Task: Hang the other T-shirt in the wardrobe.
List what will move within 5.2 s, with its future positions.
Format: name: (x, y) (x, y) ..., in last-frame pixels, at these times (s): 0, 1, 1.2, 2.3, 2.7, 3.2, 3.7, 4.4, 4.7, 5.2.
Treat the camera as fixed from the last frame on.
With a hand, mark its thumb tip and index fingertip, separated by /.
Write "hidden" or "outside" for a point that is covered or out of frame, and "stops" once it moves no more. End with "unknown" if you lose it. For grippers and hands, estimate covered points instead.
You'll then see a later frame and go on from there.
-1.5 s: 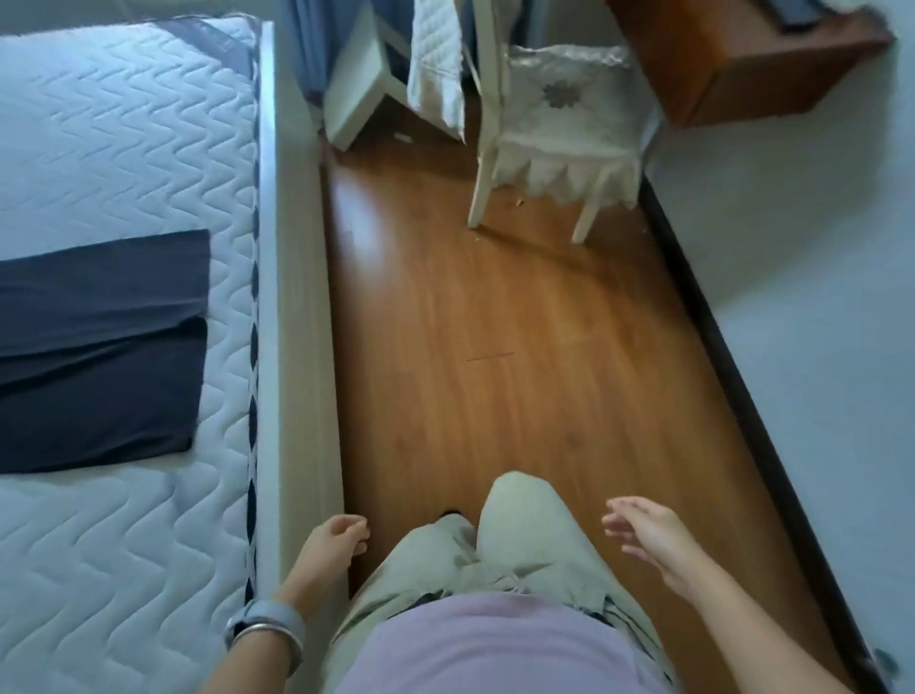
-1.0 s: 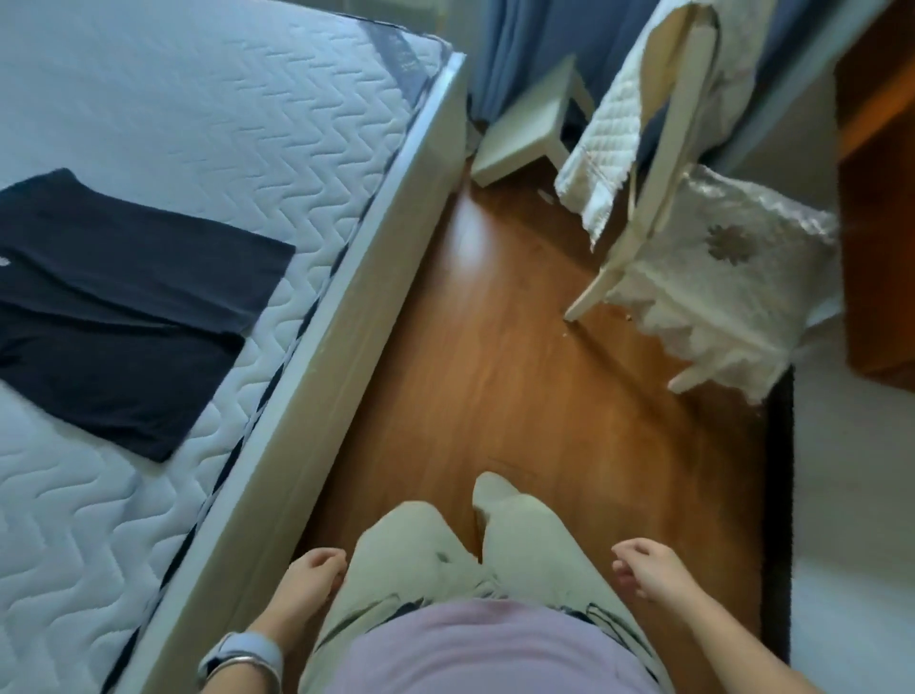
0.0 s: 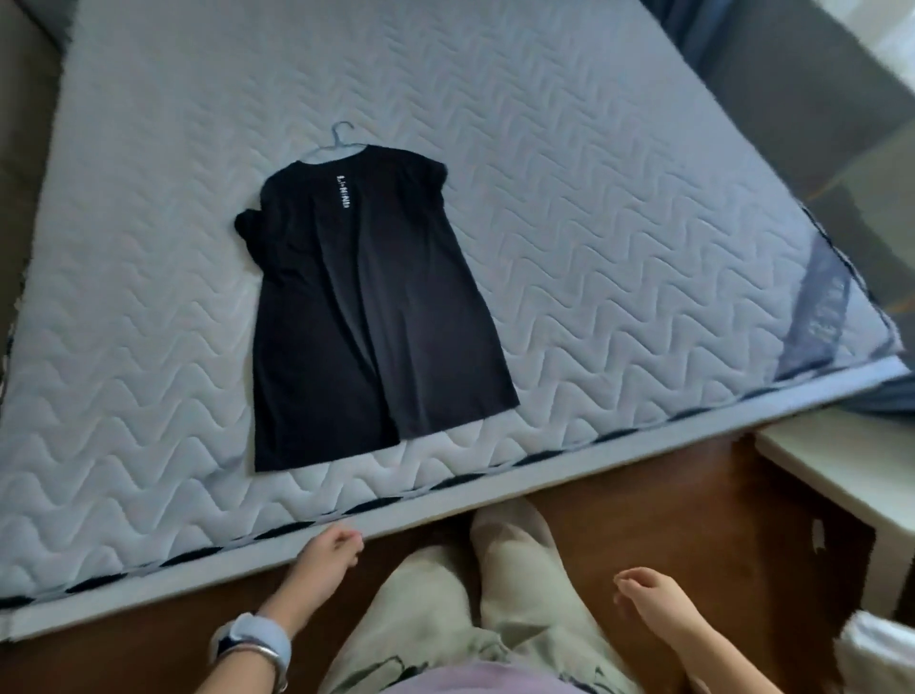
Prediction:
black Li-Ning T-shirt on blue hanger: (369, 301) (369, 301) (369, 301) (331, 244) (39, 149) hidden hidden hidden hidden hidden
left hand: (358, 538)/(368, 540) (350, 227)/(338, 215) (351, 236)/(342, 221) (299, 71)/(274, 36) outside unknown
right hand: (623, 590)/(611, 594) (381, 185)/(380, 183) (361, 154)/(363, 137) outside/(215, 22) unknown

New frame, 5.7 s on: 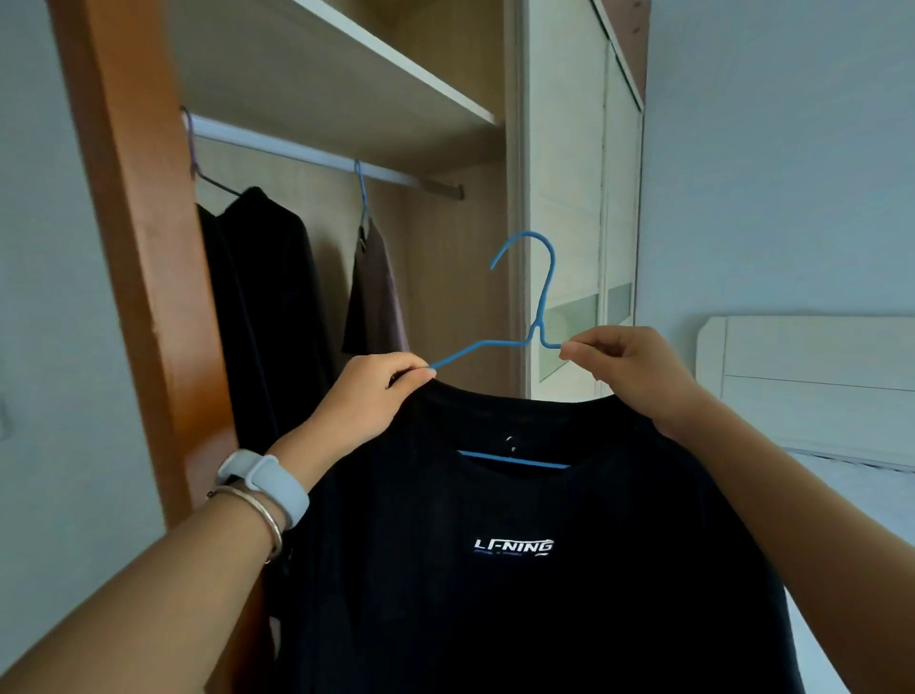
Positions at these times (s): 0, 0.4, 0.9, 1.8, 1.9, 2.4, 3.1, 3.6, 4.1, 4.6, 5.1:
black Li-Ning T-shirt on blue hanger: (515, 572) (535, 465) (514, 400) (493, 361) (486, 346) (437, 278) (441, 303) (435, 300) (433, 294) (441, 284) (433, 234)
left hand: (432, 365)/(438, 375) (506, 315)/(507, 325) (502, 291)/(503, 305) (462, 293)/(454, 288) (455, 273)/(446, 269) (426, 211)/(419, 206) (459, 264)/(446, 253) (395, 228)/(385, 237) (372, 210)/(363, 221) (387, 227)/(374, 229) (238, 178)/(210, 156)
right hand: (559, 340)/(555, 351) (537, 313)/(535, 322) (531, 308)/(527, 318) (491, 301)/(487, 312) (476, 286)/(474, 293) (437, 200)/(431, 205) (429, 224)/(424, 229) (438, 228)/(443, 234) (430, 223)/(425, 234) (421, 201)/(415, 190) (326, 189)/(331, 212)

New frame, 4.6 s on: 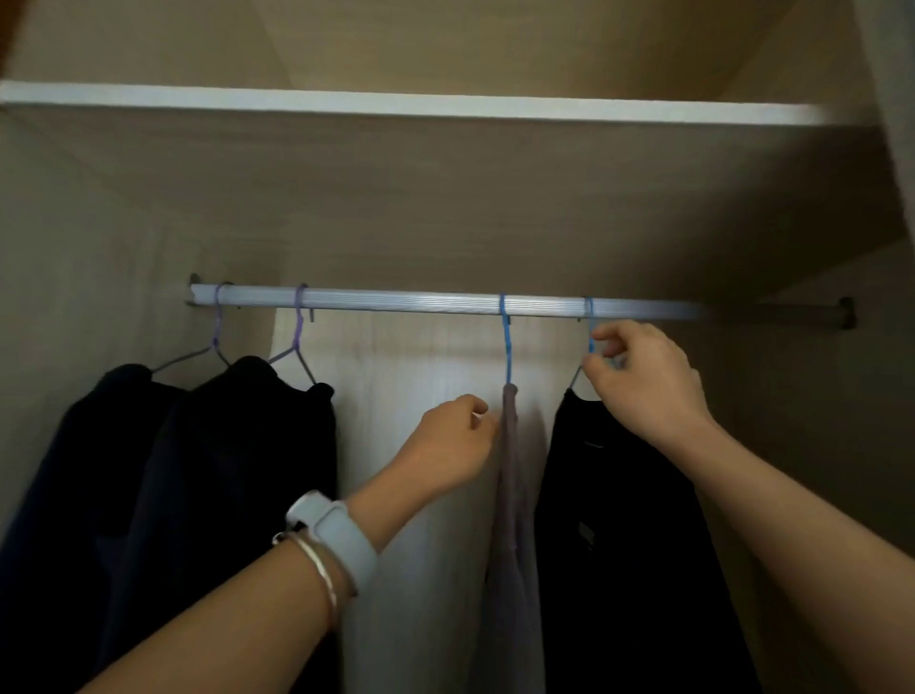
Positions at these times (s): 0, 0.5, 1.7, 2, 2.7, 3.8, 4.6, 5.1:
black Li-Ning T-shirt on blue hanger: (629, 565) (557, 428) (557, 428) (557, 428) (557, 428) (593, 576) (420, 554) (315, 564)
gray-mauve T-shirt on blue hanger: (510, 558) (510, 558) (510, 558) (527, 543) (364, 537) (285, 570) (291, 577) (286, 597)
black long-sleeved top on purple hanger: (236, 494) (236, 494) (97, 526) (157, 537) (148, 533) (188, 460) stops
left hand: (495, 406)/(493, 408) (162, 353)/(168, 330) (196, 352)/(209, 333) (241, 382)/(248, 351) (215, 401)/(234, 397) (299, 408)/(320, 378) (293, 409)/(309, 396) (294, 421)/(313, 373)
right hand: (589, 348)/(588, 328) (265, 352)/(291, 389) (225, 373)/(282, 324) (538, 399)/(555, 390) (353, 386)/(345, 411) (666, 436)/(698, 400) (459, 383)/(455, 417) (397, 407)/(383, 415)

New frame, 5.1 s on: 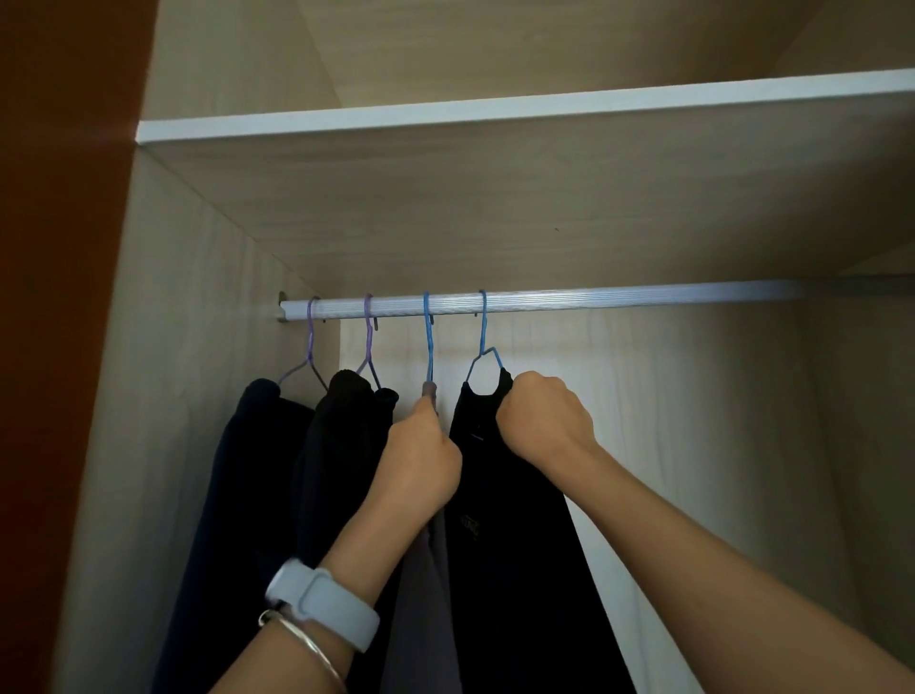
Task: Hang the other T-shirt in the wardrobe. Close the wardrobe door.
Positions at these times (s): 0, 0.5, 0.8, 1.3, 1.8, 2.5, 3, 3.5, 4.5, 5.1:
black Li-Ning T-shirt on blue hanger: (522, 565) (514, 582) (521, 630) outside stops
gray-mauve T-shirt on blue hanger: (425, 601) (418, 624) (429, 670) outside outside outside stops
black long-sleeved top on purple hanger: (336, 472) (336, 472) (336, 472) (336, 472) outside outside outside stops
left hand: (431, 428)/(433, 380) (417, 439)/(421, 372) (425, 555)/(405, 465) outside outside outside unknown
right hand: (524, 407)/(522, 416) (537, 403)/(532, 412) (543, 511)/(539, 485) outside outside outside unknown

